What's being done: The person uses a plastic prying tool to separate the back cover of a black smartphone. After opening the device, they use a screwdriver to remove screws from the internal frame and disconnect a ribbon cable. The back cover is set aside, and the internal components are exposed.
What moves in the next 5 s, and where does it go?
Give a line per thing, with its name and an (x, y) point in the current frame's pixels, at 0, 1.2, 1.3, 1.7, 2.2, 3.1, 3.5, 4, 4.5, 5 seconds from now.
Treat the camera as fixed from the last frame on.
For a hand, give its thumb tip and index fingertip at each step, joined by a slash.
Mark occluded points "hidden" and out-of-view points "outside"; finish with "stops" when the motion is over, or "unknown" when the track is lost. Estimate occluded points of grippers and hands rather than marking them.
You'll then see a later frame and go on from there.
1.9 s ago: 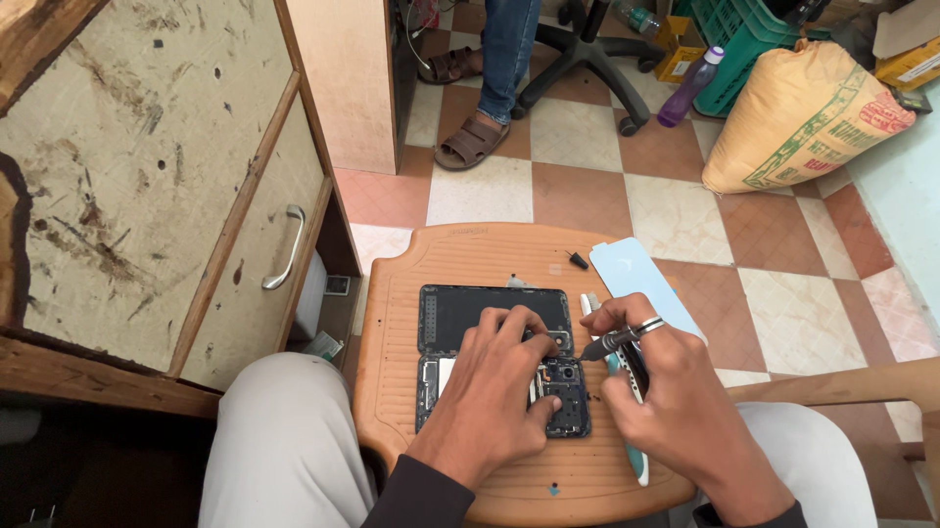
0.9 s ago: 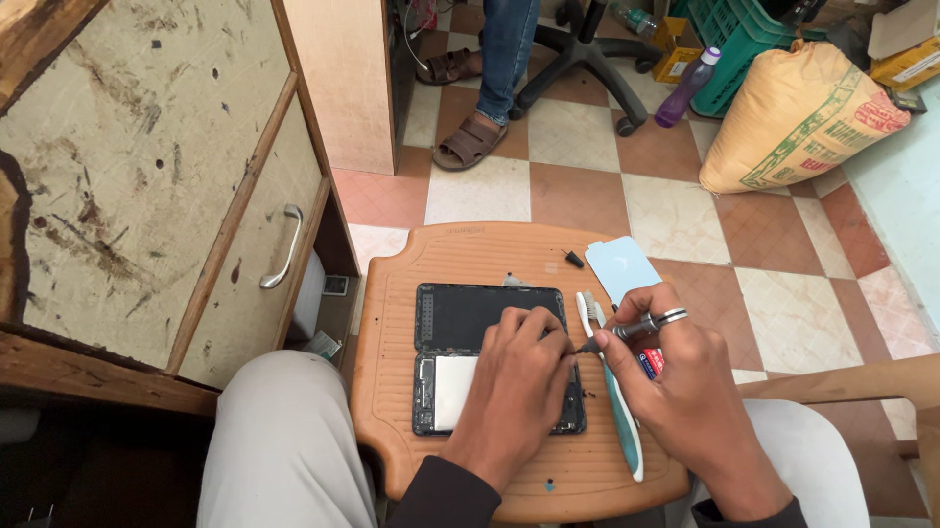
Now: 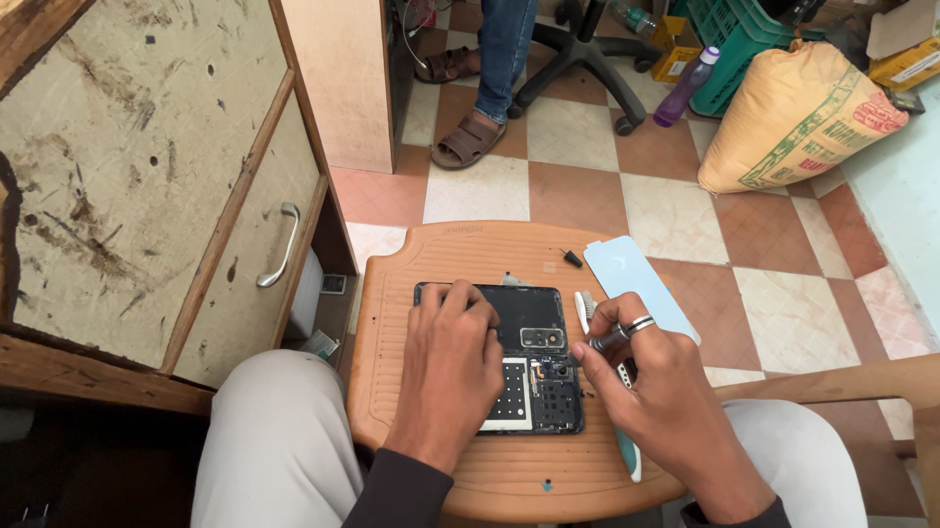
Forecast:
grey metal precision screwdriver: (607, 342) (590, 351) (592, 351) (607, 342) (588, 346) (583, 345) (565, 352) (565, 350) (589, 341) (583, 356)
left hand: (488, 339)/(493, 327) (527, 389)/(535, 364) (538, 387)/(542, 362) (551, 367)/(553, 360) (481, 341)/(492, 331) (519, 389)/(520, 358) (518, 390)/(518, 356) (522, 387)/(521, 359) (514, 359)/(515, 355) (473, 340)/(475, 329)
right hand: (581, 349)/(601, 330) (586, 371)/(586, 329) (573, 364)/(591, 322) (580, 351)/(607, 330) (559, 358)/(582, 337) (553, 353)/(574, 327) (566, 374)/(560, 326) (554, 367)/(572, 314) (560, 349)/(585, 329) (553, 365)/(576, 346)

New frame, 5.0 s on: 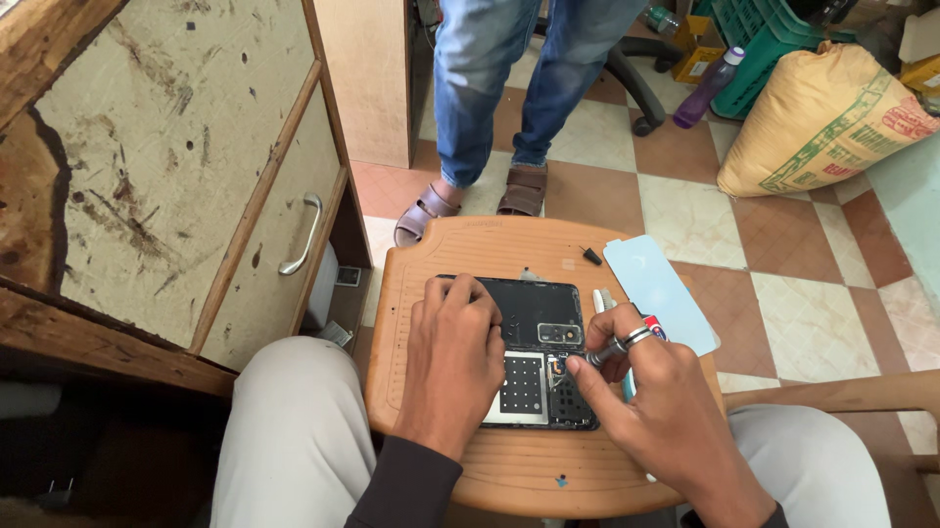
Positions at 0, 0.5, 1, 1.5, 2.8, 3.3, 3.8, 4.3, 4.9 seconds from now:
grey metal precision screwdriver: (604, 353) (601, 353) (598, 357) (596, 363) (615, 347) (620, 344) (612, 347) (621, 346) (669, 375)
left hand: (493, 336)/(495, 325) (517, 353)/(523, 337) (534, 398)/(545, 380) (538, 402)/(554, 372) (496, 327)/(505, 317) (530, 375)/(531, 355) (530, 393)/(542, 365) (532, 379)/(541, 369) (539, 377)/(531, 349)
right hand: (573, 362)/(597, 344) (573, 363)/(595, 344) (569, 366)/(593, 342) (551, 370)/(592, 355) (574, 347)/(604, 344) (577, 343)/(605, 338) (593, 334)/(614, 334) (602, 337)/(625, 337) (641, 366)/(669, 368)

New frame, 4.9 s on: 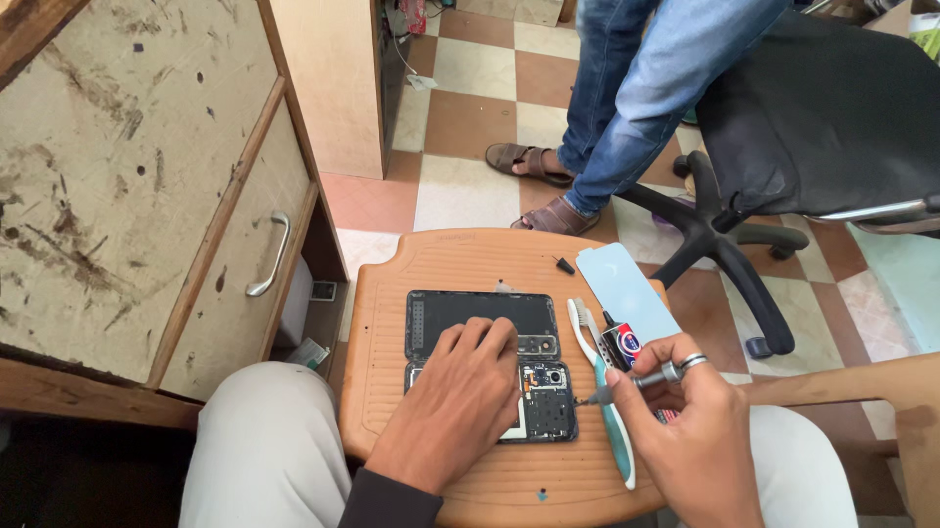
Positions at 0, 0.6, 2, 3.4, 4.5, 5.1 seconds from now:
grey metal precision screwdriver: (640, 383) (636, 407) (611, 420) (625, 411) (581, 424) (589, 422)
left hand: (513, 389)/(505, 361) (472, 323)/(462, 308) (551, 454)/(570, 429) (494, 348)/(496, 341) (467, 391)/(463, 302) (468, 394)/(463, 300)
right hand: (613, 375)/(641, 375) (602, 395)/(633, 394) (606, 438)/(610, 388) (599, 415)/(618, 393) (577, 447)/(577, 398) (610, 451)/(596, 408)

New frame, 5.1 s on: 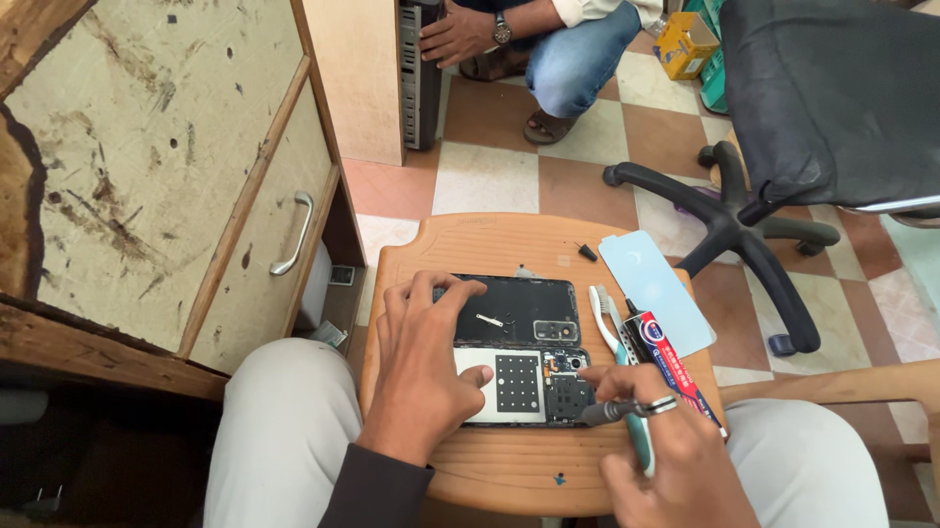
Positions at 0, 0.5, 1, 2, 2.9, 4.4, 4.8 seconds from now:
grey metal precision screwdriver: (607, 412) (616, 411) (616, 407) (653, 403) (689, 389) (588, 413) (583, 409)
left hand: (485, 382)/(482, 288) (485, 380)/(496, 289) (534, 419)/(559, 381) (557, 430)/(569, 424) (573, 418)/(557, 411) (480, 323)/(477, 305) (523, 416)/(531, 351)
right hand: (628, 442)/(614, 398) (616, 435)/(615, 399) (597, 423)/(620, 385) (620, 400)/(656, 388) (654, 384)/(687, 378) (580, 439)/(584, 396) (576, 424)/(588, 391)

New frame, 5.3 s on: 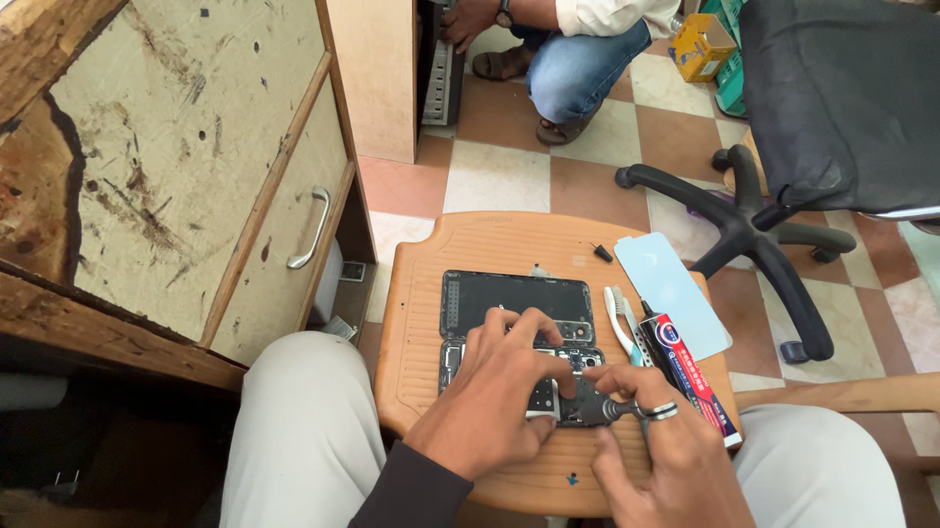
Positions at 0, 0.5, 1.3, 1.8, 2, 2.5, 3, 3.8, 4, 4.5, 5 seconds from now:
grey metal precision screwdriver: (608, 409) (655, 398) (725, 388) (696, 381) (584, 344) (504, 323) (495, 320) (475, 321) (476, 322) (483, 323) (542, 305)
left hand: (545, 433)/(561, 403) (568, 411)/(571, 402) (510, 327)/(513, 317) (444, 323)/(458, 296) (434, 347)/(448, 324) (426, 351)/(437, 332) (429, 346)/(438, 330) (430, 351)/(437, 333) (436, 350)/(440, 335) (440, 350)/(442, 333) (484, 340)/(478, 328)
right hand: (602, 430)/(611, 387) (624, 400)/(661, 380) (695, 376)/(730, 366) (666, 376)/(699, 357) (559, 347)/(578, 331) (487, 327)/(502, 314) (468, 328)/(495, 306) (472, 341)/(466, 303) (464, 339)/(471, 302) (465, 346)/(480, 304) (515, 312)/(543, 291)

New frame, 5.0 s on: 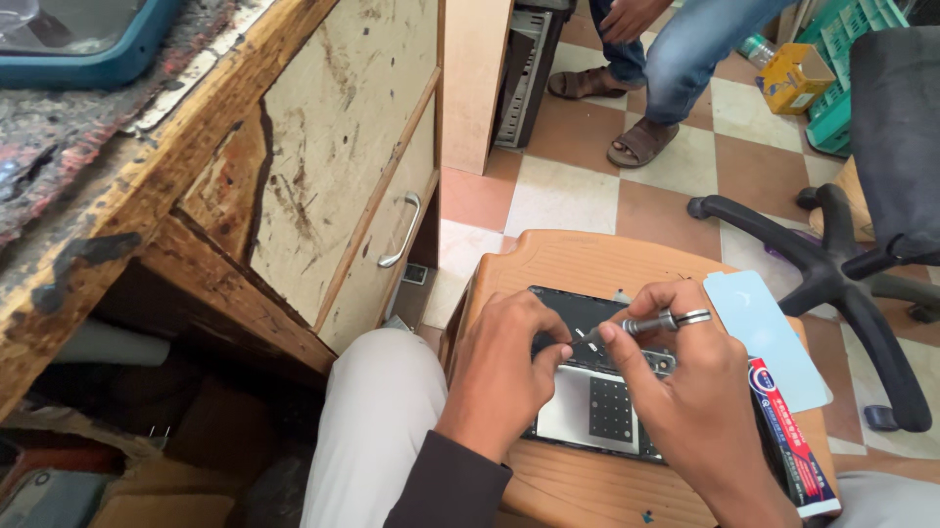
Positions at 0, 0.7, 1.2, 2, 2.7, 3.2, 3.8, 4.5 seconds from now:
grey metal precision screwdriver: (636, 326) (634, 337) (587, 346) (556, 340) (560, 343) (585, 333) (659, 357) (607, 391)
left hand: (567, 355)/(563, 342) (515, 358)/(517, 336) (524, 373)/(513, 355) (511, 364)/(514, 354) (509, 370)/(512, 360) (523, 369)/(526, 350) (527, 355)/(518, 358) (549, 325)/(564, 322)
right hand: (607, 330)/(638, 312) (605, 340)/(631, 325) (565, 350)/(587, 335) (533, 349)/(555, 327) (560, 362)/(555, 320) (558, 343)/(588, 323) (627, 367)/(661, 348) (582, 400)/(607, 382)

